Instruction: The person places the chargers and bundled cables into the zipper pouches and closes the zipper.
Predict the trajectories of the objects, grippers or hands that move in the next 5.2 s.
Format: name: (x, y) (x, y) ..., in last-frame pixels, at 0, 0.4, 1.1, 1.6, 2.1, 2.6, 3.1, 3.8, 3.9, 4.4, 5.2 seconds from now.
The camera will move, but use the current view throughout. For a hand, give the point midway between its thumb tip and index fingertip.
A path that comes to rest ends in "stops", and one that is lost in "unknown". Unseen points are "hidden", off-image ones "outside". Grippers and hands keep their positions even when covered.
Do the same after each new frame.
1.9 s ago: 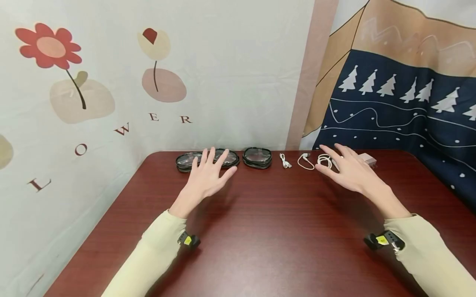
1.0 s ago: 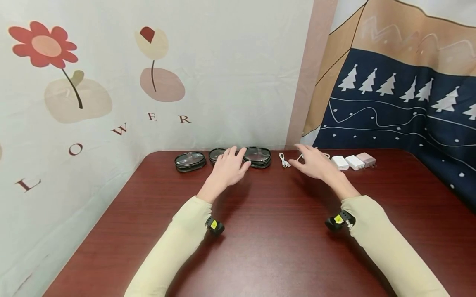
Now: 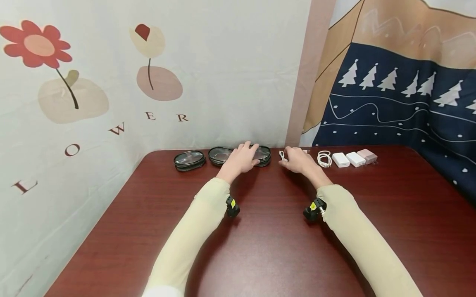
clear zipper pouch with black trim: (260, 156) (260, 156) (259, 158) (259, 159) (261, 158) (262, 156) (265, 157) (268, 161) stops
small bundled white cable: (283, 157) (283, 157) (283, 159) (285, 162) (288, 158) (290, 151) (289, 146) (287, 146) (287, 145) (281, 148) (278, 148)
right hand: (277, 159) (278, 160) (282, 166) (284, 169) (284, 165) (285, 157) (285, 153) (283, 152) (281, 152) (276, 156) (273, 156)

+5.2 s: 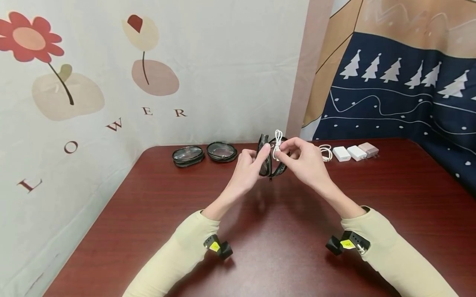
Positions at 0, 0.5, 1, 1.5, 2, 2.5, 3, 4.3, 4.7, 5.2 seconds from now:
small bundled white cable: (277, 144) (275, 145) (272, 148) (271, 154) (269, 160) (268, 167) (261, 166) (259, 166) stops
right hand: (272, 152) (271, 155) (270, 158) (268, 161) (269, 164) (270, 165) (269, 152) (318, 126) (330, 128) (338, 139)

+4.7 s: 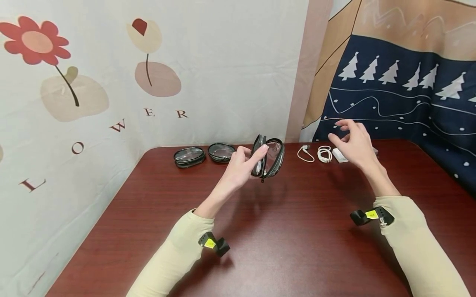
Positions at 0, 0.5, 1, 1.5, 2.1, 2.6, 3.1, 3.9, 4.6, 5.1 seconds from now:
white wall charger: (339, 155) (339, 155) (339, 155) (340, 153) (341, 154) (341, 149) (337, 142) (320, 135) (297, 141) (284, 150)
right hand: (329, 128) (337, 139) (337, 148) (337, 153) (338, 161) (338, 157) (334, 144) (317, 138) (293, 143) (280, 152)

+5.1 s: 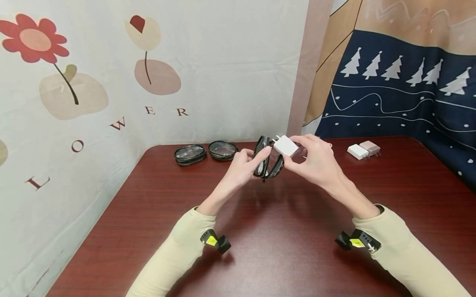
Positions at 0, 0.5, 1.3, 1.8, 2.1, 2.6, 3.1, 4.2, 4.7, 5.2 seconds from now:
white wall charger: (286, 147) (281, 153) (278, 159) (276, 158) (274, 158) (273, 159) (273, 159) (271, 160) (267, 159) (266, 155)
right hand: (281, 150) (275, 155) (271, 163) (269, 164) (269, 158) (269, 158) (272, 166) (272, 169) (271, 166) (272, 163)

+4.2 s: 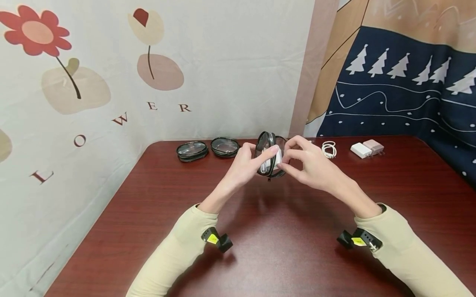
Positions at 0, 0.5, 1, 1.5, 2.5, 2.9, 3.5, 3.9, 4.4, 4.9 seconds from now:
clear zipper pouch with black trim: (271, 154) (268, 152) (269, 150) (268, 149) (256, 137) (256, 138) (254, 137) (255, 137) (257, 139) (263, 145)
small bundled white cable: (265, 165) (263, 162) (263, 159) (262, 158) (248, 143) (248, 142) (246, 141) (247, 140) (249, 143) (254, 153)
white wall charger: (274, 158) (271, 157) (270, 153) (270, 150) (258, 139) (258, 139) (258, 139) (257, 139) (261, 142) (267, 148)
left hand: (263, 151) (270, 149) (261, 147) (262, 146) (253, 135) (252, 134) (251, 132) (251, 133) (255, 136) (262, 144)
right hand: (275, 167) (274, 164) (276, 161) (277, 158) (276, 151) (270, 161) (273, 154) (272, 153) (277, 148) (284, 145)

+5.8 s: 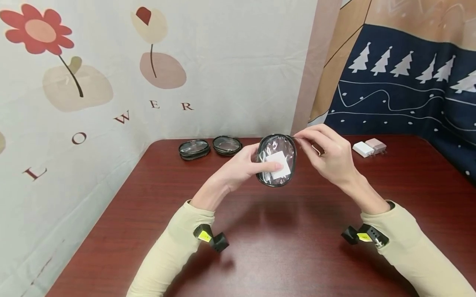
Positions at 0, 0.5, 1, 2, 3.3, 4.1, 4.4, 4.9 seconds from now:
clear zipper pouch with black trim: (276, 160) (277, 178) (279, 157) (264, 141) (265, 157) (272, 156) (275, 148) (273, 137)
small bundled white cable: (266, 166) (264, 178) (266, 152) (256, 130) (259, 145) (268, 147) (270, 138) (267, 130)
white wall charger: (278, 165) (277, 184) (276, 162) (259, 143) (259, 158) (272, 164) (275, 156) (274, 144)
left hand: (276, 159) (277, 177) (272, 158) (255, 134) (260, 150) (267, 150) (266, 142) (259, 136)
right hand: (291, 139) (287, 148) (300, 139) (294, 146) (285, 151) (290, 141) (293, 134) (288, 124)

